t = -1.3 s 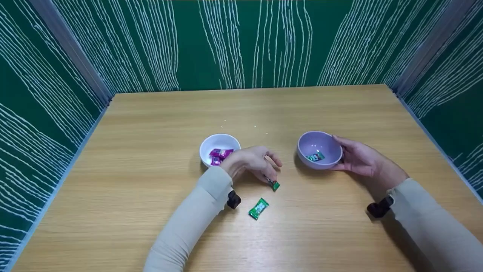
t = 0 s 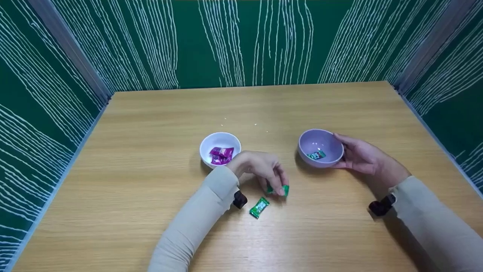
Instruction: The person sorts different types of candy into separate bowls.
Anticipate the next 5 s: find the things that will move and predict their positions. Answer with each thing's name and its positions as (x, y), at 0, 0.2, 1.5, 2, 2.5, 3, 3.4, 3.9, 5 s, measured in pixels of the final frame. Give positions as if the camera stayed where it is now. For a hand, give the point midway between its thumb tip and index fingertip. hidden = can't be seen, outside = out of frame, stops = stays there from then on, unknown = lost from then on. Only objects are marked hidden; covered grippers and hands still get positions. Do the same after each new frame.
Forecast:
green wrapped candy: (278, 190) (289, 180) (322, 145) (313, 150) stops
left hand: (294, 189) (304, 179) (336, 141) (332, 139) (328, 140) (289, 167) (272, 187) (277, 201) (276, 203)

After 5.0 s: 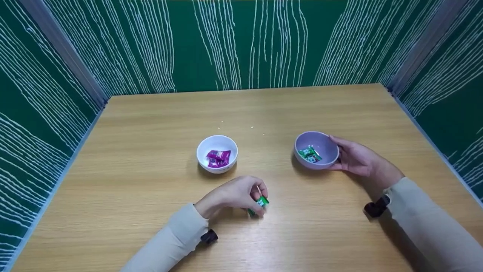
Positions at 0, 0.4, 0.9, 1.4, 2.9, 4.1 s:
green wrapped candy: (259, 206) (260, 204) (260, 204) (261, 201) (291, 160) (315, 158)
left hand: (273, 205) (277, 205) (278, 205) (278, 202) (310, 158) (326, 142)

